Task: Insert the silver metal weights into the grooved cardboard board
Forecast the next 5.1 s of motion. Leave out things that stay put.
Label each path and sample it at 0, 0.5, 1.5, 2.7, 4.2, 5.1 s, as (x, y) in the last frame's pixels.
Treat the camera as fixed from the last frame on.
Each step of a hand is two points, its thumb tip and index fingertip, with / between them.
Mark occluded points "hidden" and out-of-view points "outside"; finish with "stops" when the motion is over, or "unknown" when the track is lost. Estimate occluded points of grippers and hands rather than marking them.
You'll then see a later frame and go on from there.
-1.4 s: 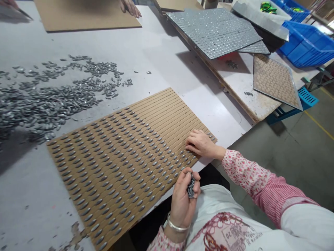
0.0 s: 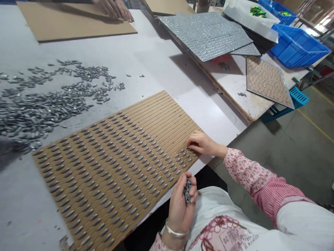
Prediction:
handful of silver metal weights: (188, 191) (190, 191) (189, 189) (190, 184) (189, 182) (191, 189)
left hand: (187, 176)/(190, 174) (191, 177)/(191, 176) (185, 173)/(188, 167) (184, 173)/(189, 166) (182, 172)/(188, 163) (189, 172)/(190, 171)
right hand: (189, 146)/(189, 147) (187, 147)/(188, 147) (189, 178)/(187, 174) (192, 168)/(193, 168) (193, 141)/(194, 141) (193, 171)/(193, 171)

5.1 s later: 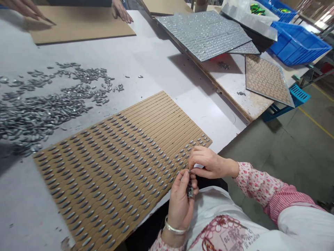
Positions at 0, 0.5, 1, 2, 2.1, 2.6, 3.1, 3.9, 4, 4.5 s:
handful of silver metal weights: (190, 190) (191, 185) (190, 187) (188, 188) (189, 187) (190, 186) (186, 195) (181, 197) stops
left hand: (188, 173)/(189, 171) (189, 173)/(191, 166) (189, 173)/(190, 169) (187, 173)/(187, 168) (188, 174)/(188, 171) (189, 174)/(188, 169) (182, 174)/(186, 174) (180, 180)/(181, 177) (180, 180)/(181, 177) (178, 178)/(181, 175)
right hand: (192, 172)/(192, 171) (195, 147)/(193, 147) (196, 137)/(196, 138) (199, 138)/(198, 138) (202, 132)/(200, 133) (201, 133)/(201, 133) (184, 179)/(183, 175) (172, 155)/(173, 156) stops

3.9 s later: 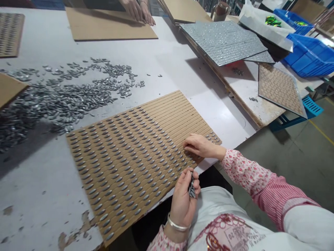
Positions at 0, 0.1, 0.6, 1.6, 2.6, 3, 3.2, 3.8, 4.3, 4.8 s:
handful of silver metal weights: (192, 188) (192, 188) (192, 188) (189, 185) (188, 188) (191, 188) (191, 188) (193, 183) stops
left hand: (192, 172)/(192, 170) (192, 172)/(192, 170) (190, 170)/(192, 168) (185, 167)/(187, 166) (185, 170)/(185, 167) (189, 171)/(189, 167) (189, 171)/(189, 167) (188, 165)/(191, 162) (194, 167)/(194, 166) (191, 165)/(192, 164)
right hand: (185, 149)/(185, 150) (184, 149)/(184, 151) (184, 147)/(185, 149) (189, 169)/(188, 166) (192, 142)/(192, 143) (188, 145)/(190, 145) (189, 141)/(191, 142) (195, 157)/(194, 157) (195, 140)/(196, 140) (196, 159)/(196, 155)

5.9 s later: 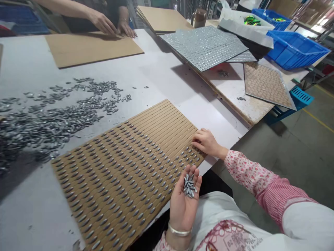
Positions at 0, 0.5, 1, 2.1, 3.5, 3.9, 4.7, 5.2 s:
handful of silver metal weights: (189, 185) (190, 195) (187, 199) (194, 189) (192, 190) (191, 187) (193, 194) (186, 190)
left hand: (185, 177)/(188, 168) (179, 179)/(185, 173) (182, 180)/(188, 175) (194, 178)/(191, 173) (188, 176)/(188, 173) (187, 177)/(188, 171) (191, 177)/(190, 174) (183, 178)/(184, 173)
right hand: (191, 145)/(193, 145) (186, 182)/(185, 183) (195, 168)/(189, 165) (196, 143)/(198, 143) (191, 177)/(191, 173) (194, 166)/(195, 165) (200, 133)/(202, 134) (185, 170)/(185, 169)

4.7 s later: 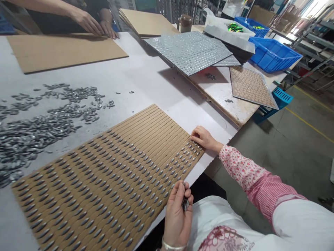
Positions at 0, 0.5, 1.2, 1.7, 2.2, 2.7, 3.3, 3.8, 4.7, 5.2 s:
handful of silver metal weights: (185, 203) (178, 200) (175, 204) (172, 206) (177, 206) (176, 202) (175, 203) (176, 204) (175, 198) (180, 202)
left hand: (183, 185)/(182, 182) (174, 187)/(175, 181) (171, 193)/(172, 184) (166, 191)/(168, 182) (176, 191)/(176, 182) (171, 191)/(175, 182) (172, 189)/(174, 180) (174, 189)/(176, 184) (170, 188)/(172, 176) (177, 190)/(178, 184)
right hand: (191, 137)/(193, 138) (175, 179)/(176, 177) (162, 165)/(165, 164) (168, 192)/(169, 190) (170, 162)/(170, 163) (167, 160)/(170, 159) (173, 171)/(174, 170) (174, 152)/(174, 152) (177, 190)/(175, 185) (182, 144)/(181, 145)

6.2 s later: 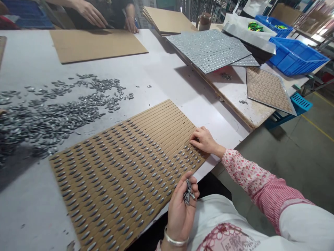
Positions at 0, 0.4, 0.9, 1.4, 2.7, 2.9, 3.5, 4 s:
right hand: (190, 141)/(192, 141) (190, 171)/(190, 168) (190, 172)/(190, 172) (195, 136)/(196, 137) (200, 134)/(198, 135) (201, 133)/(199, 133) stops

